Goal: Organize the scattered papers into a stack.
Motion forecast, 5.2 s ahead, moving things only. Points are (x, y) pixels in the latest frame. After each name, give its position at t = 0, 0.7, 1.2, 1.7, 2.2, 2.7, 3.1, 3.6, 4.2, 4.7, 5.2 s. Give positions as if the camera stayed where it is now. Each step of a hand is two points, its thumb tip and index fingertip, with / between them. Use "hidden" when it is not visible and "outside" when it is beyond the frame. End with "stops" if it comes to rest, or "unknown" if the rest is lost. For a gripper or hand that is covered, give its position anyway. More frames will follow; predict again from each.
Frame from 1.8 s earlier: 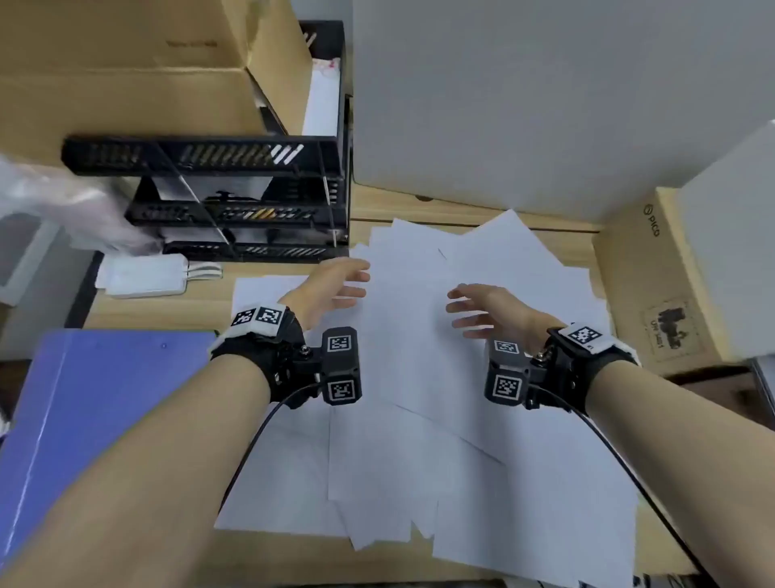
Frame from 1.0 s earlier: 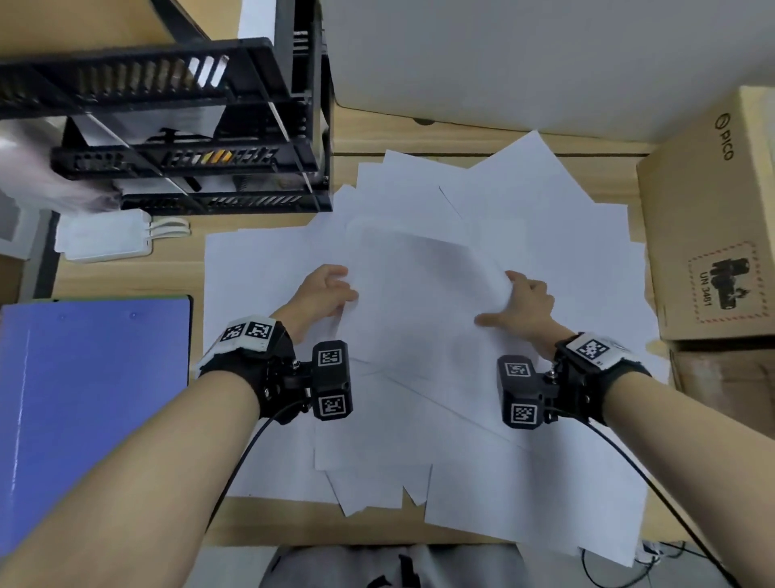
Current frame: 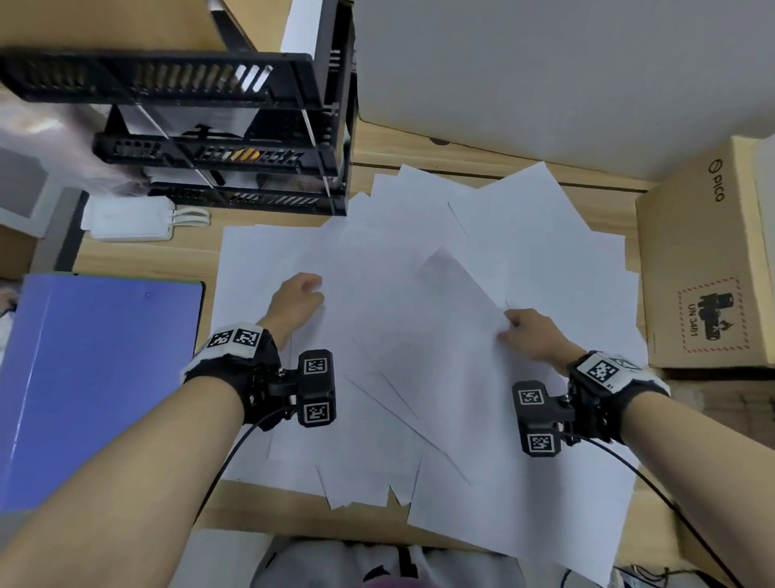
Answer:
stack of white paper: (448, 358) (435, 377) (371, 353) (367, 349) (443, 324) (448, 408) (430, 411) (437, 382) (380, 355) (372, 341) (447, 329)
white paper sheet: hidden hidden hidden hidden hidden hidden hidden (332, 328) (312, 330) (320, 304) (329, 275)
left hand: (318, 296)/(319, 277) (320, 324)/(318, 294) (296, 319)/(304, 302) (295, 328)/(306, 312) (343, 306)/(344, 295) (367, 338)/(350, 301) (363, 325)/(357, 334) (302, 304)/(305, 310) (316, 321)/(320, 319) (335, 326)/(333, 316) (273, 289)/(283, 277)
right hand: (504, 337)/(504, 338) (480, 345)/(488, 349) (410, 303)/(415, 278) (417, 306)/(418, 293) (508, 292)/(498, 299) (487, 392)/(506, 386) (478, 402)/(493, 388) (501, 385)/(488, 374) (439, 358)/(429, 355) (411, 332)/(417, 325) (486, 343)/(489, 343)

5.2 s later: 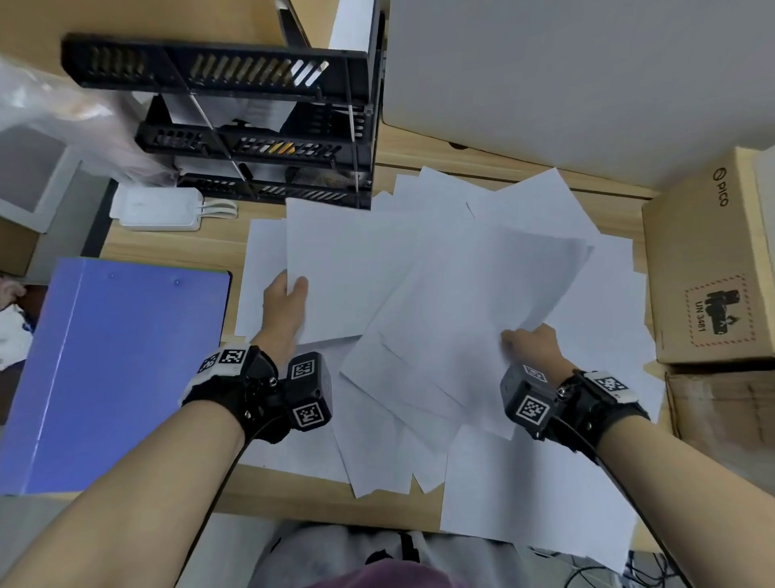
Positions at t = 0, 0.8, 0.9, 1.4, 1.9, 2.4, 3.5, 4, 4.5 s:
stack of white paper: (472, 321) (458, 311) (464, 303) (405, 331) (405, 363) (421, 300) (424, 248) (407, 259) (443, 339)
white paper sheet: (357, 269) (336, 227) (326, 240) hidden hidden hidden hidden hidden hidden
left hand: (304, 280)/(313, 270) (295, 142)/(320, 143) (288, 143)/(319, 144) (369, 241)/(370, 248) (383, 271)/(384, 261) (372, 266)/(366, 256) (358, 277)/(361, 244) (359, 267)/(357, 251) (301, 305)/(301, 288)
right hand: (506, 338)/(509, 337) (513, 323)/(499, 309) (512, 318)/(499, 303) (455, 330)/(445, 334) (443, 353)/(432, 347) (470, 293)/(463, 278) (485, 295)/(468, 263) (439, 276)/(440, 257) (480, 325)/(478, 326)

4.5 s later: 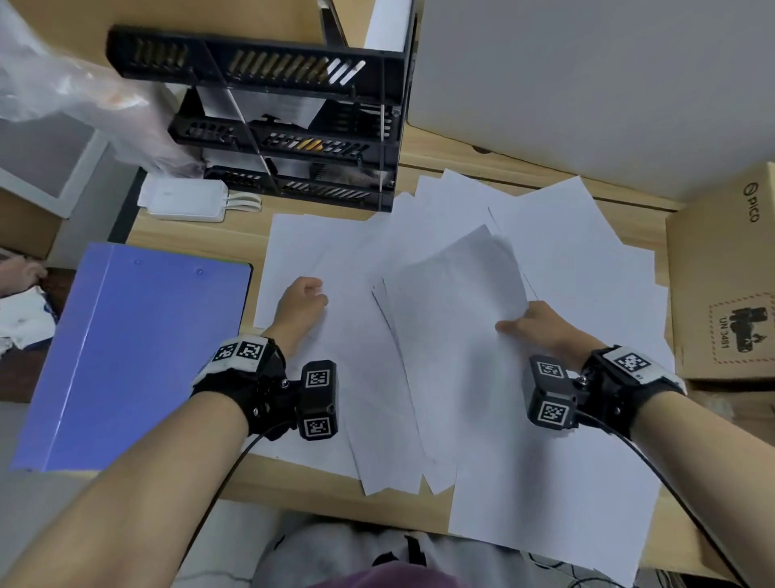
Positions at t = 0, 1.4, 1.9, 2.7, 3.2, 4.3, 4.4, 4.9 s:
stack of white paper: (460, 339) (416, 379) (388, 245) (411, 255) (401, 265) (420, 274) (423, 274) (410, 227)
left hand: (321, 297)/(321, 280) (310, 384)/(299, 367) (342, 307)/(327, 291) (379, 292)/(347, 265) (379, 298)/(351, 278) (390, 284)/(357, 256) (395, 280)/(363, 252) (353, 256)/(353, 229)
right hand: (500, 328)/(497, 329) (455, 334)/(438, 326) (460, 245)/(453, 231) (468, 270)/(454, 245) (463, 277)/(445, 252) (463, 284)/(457, 252) (463, 279)/(459, 245) (466, 221)/(444, 221)

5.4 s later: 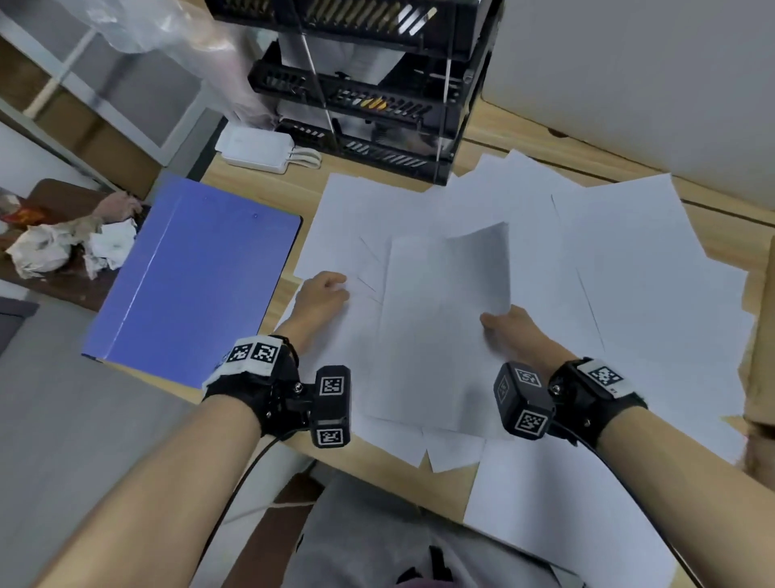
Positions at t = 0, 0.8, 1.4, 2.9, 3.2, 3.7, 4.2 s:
stack of white paper: (442, 333) (441, 337) (458, 317) (410, 276) (485, 232) (527, 368) (511, 357)
bunch of loose white sheets: (448, 218) (448, 218) (448, 218) (448, 218) (448, 218) (448, 218) (447, 240)
left hand: (343, 289)/(346, 277) (351, 241)/(335, 222) (313, 243)/(326, 226) (356, 252)/(330, 210) (425, 228)/(428, 223) (401, 257)/(398, 257) (403, 242)/(365, 234)
right hand: (483, 320)/(478, 313) (483, 341)/(483, 343) (505, 326)/(502, 323) (427, 303)/(424, 295) (500, 277)/(499, 271) (578, 383)/(576, 387) (552, 370)/(554, 372)

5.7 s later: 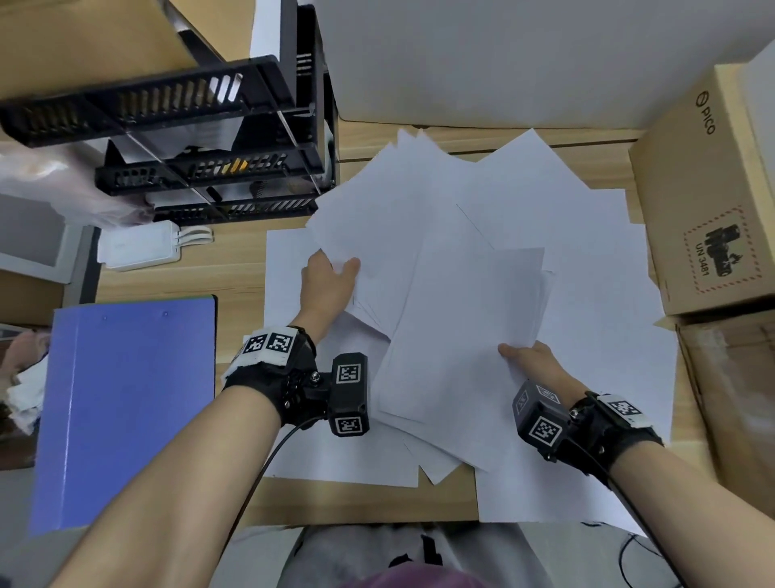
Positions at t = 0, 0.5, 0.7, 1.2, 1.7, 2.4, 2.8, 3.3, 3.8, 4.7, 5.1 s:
stack of white paper: (460, 346) (416, 343) (394, 354) (393, 371) (356, 361) (339, 338) (347, 246) (343, 265) (346, 220) (382, 279) (408, 360)
bunch of loose white sheets: (381, 230) (289, 134) (217, 123) (287, 277) (343, 336) hidden hidden hidden hidden hidden hidden
left hand: (354, 256)/(349, 256) (188, 137)/(186, 108) (90, 135)/(57, 102) (197, 225)/(193, 210) (287, 282)/(291, 272) (260, 254)/(245, 252) (273, 259)/(284, 251) (302, 279)/(295, 239) (298, 247)/(289, 206) (324, 247)/(330, 235) (312, 314)/(312, 307)
right hand: (500, 350)/(500, 350) (466, 335)/(468, 336) (439, 333)/(440, 333) (434, 357)/(430, 358) (431, 304)/(418, 310) (386, 327)/(384, 313) (401, 274)/(401, 255) (379, 263)/(385, 230) (432, 240)/(419, 217) (445, 275)/(435, 269) (459, 349)/(452, 342)

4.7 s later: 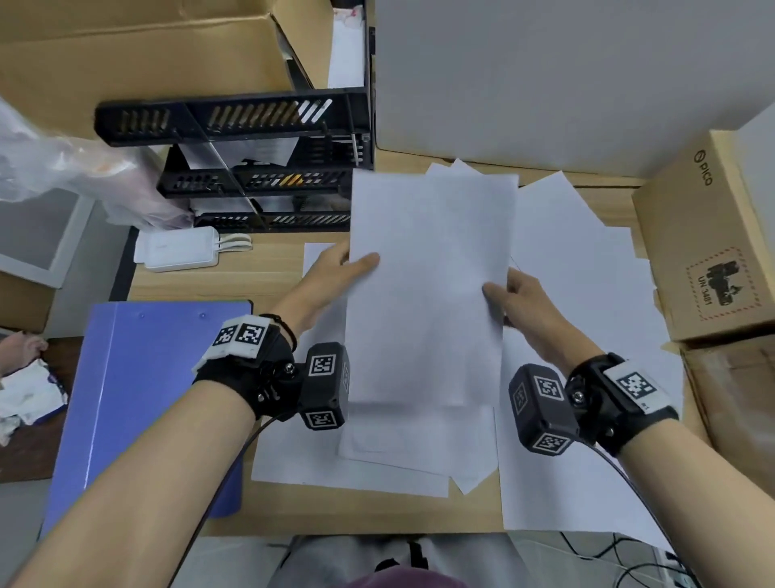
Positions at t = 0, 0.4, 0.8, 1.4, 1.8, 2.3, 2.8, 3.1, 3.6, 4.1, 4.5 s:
stack of white paper: (427, 289) (438, 370) (428, 369) (413, 344) (401, 329) (425, 357) (428, 376) (419, 377) (440, 389) (427, 396) (403, 378)
white paper sheet: hidden hidden hidden (378, 235) (363, 207) (321, 249) (351, 364) (407, 383) hidden hidden hidden
left hand: (378, 255)/(380, 245) (349, 321)/(345, 316) (374, 336)/(376, 334) (362, 322)/(365, 304) (343, 285)/(335, 265) (326, 214)/(328, 210) (345, 266)/(362, 250) (353, 294)/(364, 288) (393, 312)/(404, 306) (318, 320)/(318, 304) (285, 384)/(276, 345)
right hand: (487, 287)/(475, 282) (489, 360)/(481, 353) (478, 362)/(480, 361) (459, 336)/(451, 324) (449, 293)/(443, 292) (466, 332)/(465, 327) (475, 337)/(472, 337) (475, 341)/(476, 346) (500, 314)/(456, 338) (467, 358)/(465, 353) (427, 330)/(417, 316)

